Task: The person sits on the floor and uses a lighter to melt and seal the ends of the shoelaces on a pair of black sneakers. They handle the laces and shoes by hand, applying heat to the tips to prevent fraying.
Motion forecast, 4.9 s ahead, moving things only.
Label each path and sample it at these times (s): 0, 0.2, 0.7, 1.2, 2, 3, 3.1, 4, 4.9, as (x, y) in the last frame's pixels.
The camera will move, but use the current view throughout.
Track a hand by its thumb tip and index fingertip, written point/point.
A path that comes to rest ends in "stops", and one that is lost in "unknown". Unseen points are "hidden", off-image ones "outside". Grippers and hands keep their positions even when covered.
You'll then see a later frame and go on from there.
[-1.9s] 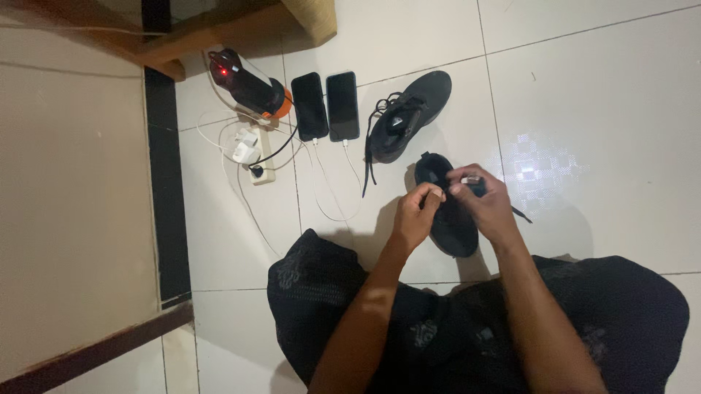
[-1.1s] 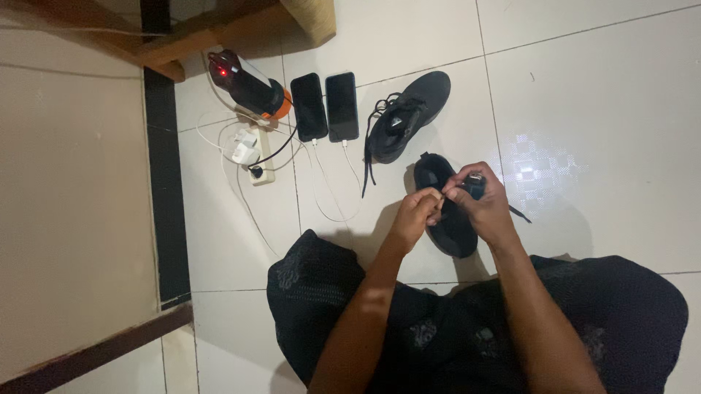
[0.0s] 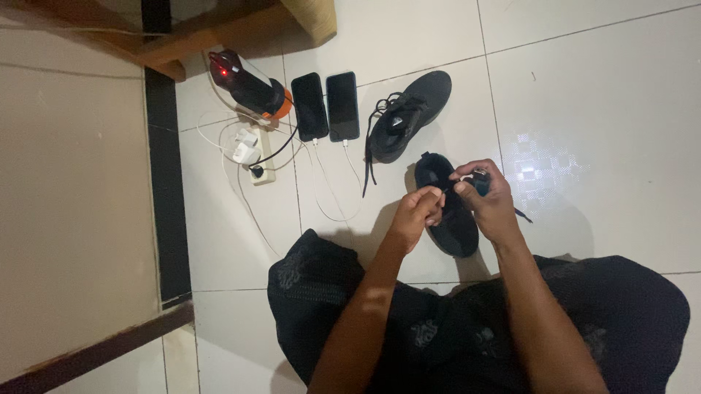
blue lighter: (479, 183) (477, 183) (473, 183) (477, 183) (458, 195) (456, 193) (456, 193) (487, 183) (533, 173)
left hand: (437, 190)/(441, 206) (438, 189)/(442, 207) (440, 191)/(442, 209) (443, 193)/(446, 202) (438, 190)/(439, 187) stops
right hand: (456, 183)/(462, 173) (453, 184)/(457, 175) (449, 185)/(454, 178) (453, 185)/(457, 177) (462, 174)/(457, 191) (465, 176)/(455, 189) (464, 178)/(455, 190) (464, 176)/(466, 178) (509, 167)/(531, 165)

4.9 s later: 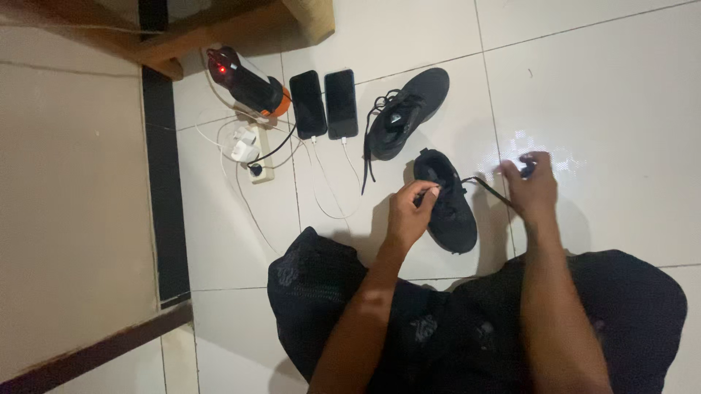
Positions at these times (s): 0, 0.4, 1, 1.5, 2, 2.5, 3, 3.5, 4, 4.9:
blue lighter: (528, 169) (557, 191) stops
black shoelace: (441, 189) (433, 196) (444, 198) (432, 201) stops
left hand: (436, 189)/(436, 186) (427, 186)/(430, 182) (423, 187)/(416, 185) (421, 195)/(423, 196) (422, 195)/(425, 195) (422, 200)/(426, 196) (427, 202)/(429, 198) (425, 201)/(426, 196) (430, 199)/(431, 196) (423, 200)/(425, 200)
right hand: (505, 163)/(526, 160) (490, 170)/(495, 154) (469, 177)/(468, 174) (439, 196)/(435, 188) (436, 199)/(435, 192) (435, 199)/(437, 196) (436, 201)/(440, 199) (442, 196)/(437, 193) (437, 196)/(437, 192) (445, 199)/(444, 188)

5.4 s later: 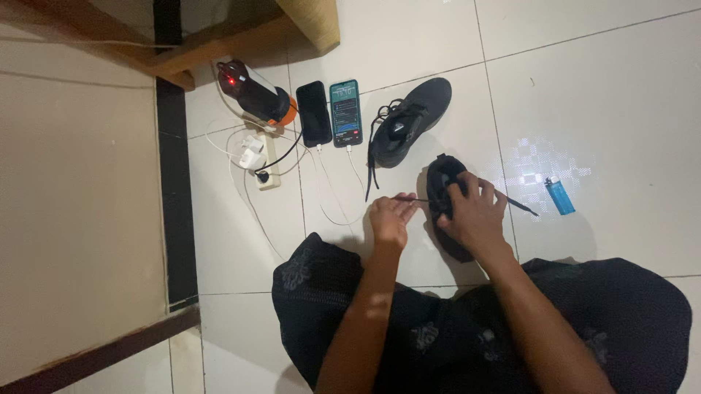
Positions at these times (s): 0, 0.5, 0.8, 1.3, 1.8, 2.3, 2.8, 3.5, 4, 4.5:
black sneaker: (449, 208) (442, 201) (449, 200) (451, 203) (449, 193) (449, 191) (450, 196) (532, 222) (620, 272) (620, 272)
black shoelace: (412, 200) (392, 215) (454, 172) (454, 172) (454, 172) (454, 172) (454, 172) (509, 221) (582, 287) (582, 287)
left hand: (387, 198)/(397, 199) (342, 193)/(335, 189) (430, 202)/(431, 191) (427, 205)/(441, 190) (426, 203)/(423, 185) (435, 197)/(426, 190) (429, 200)/(428, 196) (402, 182)/(404, 171) (371, 185)/(367, 175) (404, 199)/(399, 187)
right hand: (443, 222)/(451, 191) (454, 228)/(475, 172) (460, 231)/(477, 180) (468, 225)/(470, 178) (477, 208)/(482, 169) (478, 196)/(480, 162) (455, 196)/(458, 195) (507, 132)/(510, 119) (466, 213)/(465, 201) (457, 222)/(458, 202)

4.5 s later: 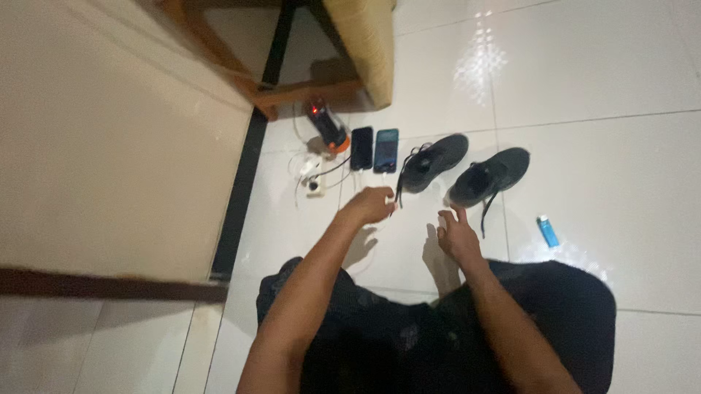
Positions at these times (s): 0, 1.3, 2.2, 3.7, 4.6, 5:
black sneaker: (434, 162) (428, 218) (459, 215) (446, 194) (433, 194) (451, 188)
black shoelace: (401, 184) (401, 202) hidden (412, 134) (413, 160) (402, 149)
left hand: (394, 205)/(391, 196) (405, 213)/(394, 185) (442, 205)/(439, 205) (420, 179)/(421, 177) (412, 214)/(407, 199) (380, 188)/(382, 192)
right hand: (439, 231)/(441, 214) (448, 238)/(457, 211) (464, 222)/(464, 218) (466, 203)/(472, 191) (445, 216)/(448, 189) (470, 209)/(474, 190)

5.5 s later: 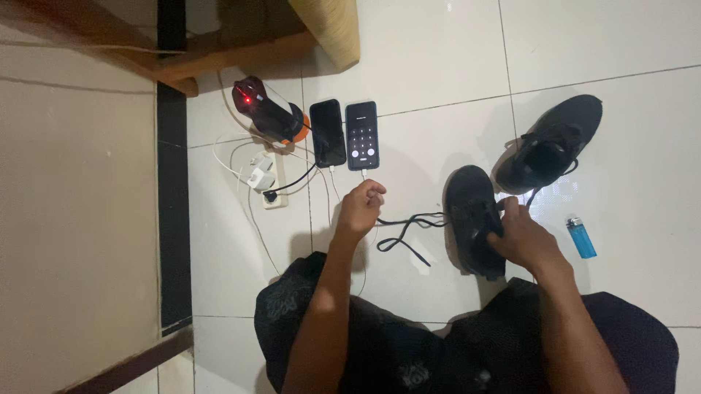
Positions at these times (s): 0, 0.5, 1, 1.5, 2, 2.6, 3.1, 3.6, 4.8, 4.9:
black shoelace: (405, 224) (403, 214) (410, 216) (411, 218) (434, 218) (422, 215) (424, 202) (436, 206) stops
left hand: (376, 198)/(382, 193) (343, 182)/(346, 171) (397, 219)/(388, 198) (403, 221)/(402, 224) (433, 217)/(433, 221) (364, 201)/(357, 188) (393, 204)/(393, 202) (419, 204)/(423, 196) (449, 217)/(455, 211) (455, 222)/(459, 223)
right hand: (492, 239)/(504, 208) (485, 222)/(495, 204) (434, 244)/(432, 229) (423, 263)/(426, 254) (449, 228)/(451, 217) (450, 223)/(453, 219) (443, 221)/(445, 220) (450, 217)/(443, 219) (455, 215)/(454, 214) (458, 214)/(458, 214)

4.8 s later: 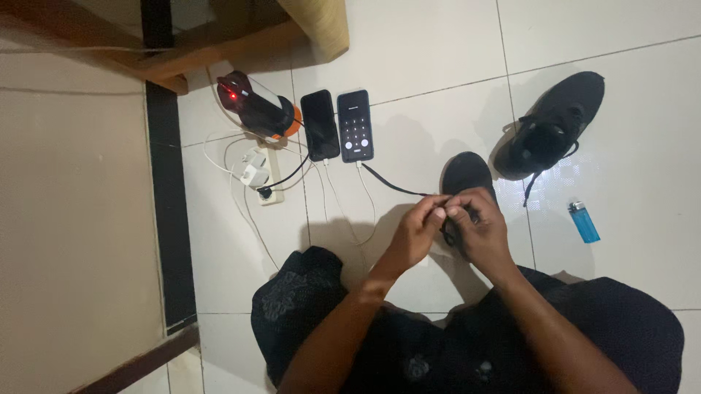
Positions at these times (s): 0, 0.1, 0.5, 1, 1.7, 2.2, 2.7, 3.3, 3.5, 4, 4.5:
blue lighter: (584, 222) (584, 222) (584, 222) (584, 222) (545, 193) (459, 207) stops
right hand: (449, 208)/(448, 206) (452, 206)/(453, 206) (461, 217)/(457, 204) (518, 190)/(518, 182) (562, 175)/(555, 159) (471, 193)/(460, 212) (472, 196)/(467, 209) stops

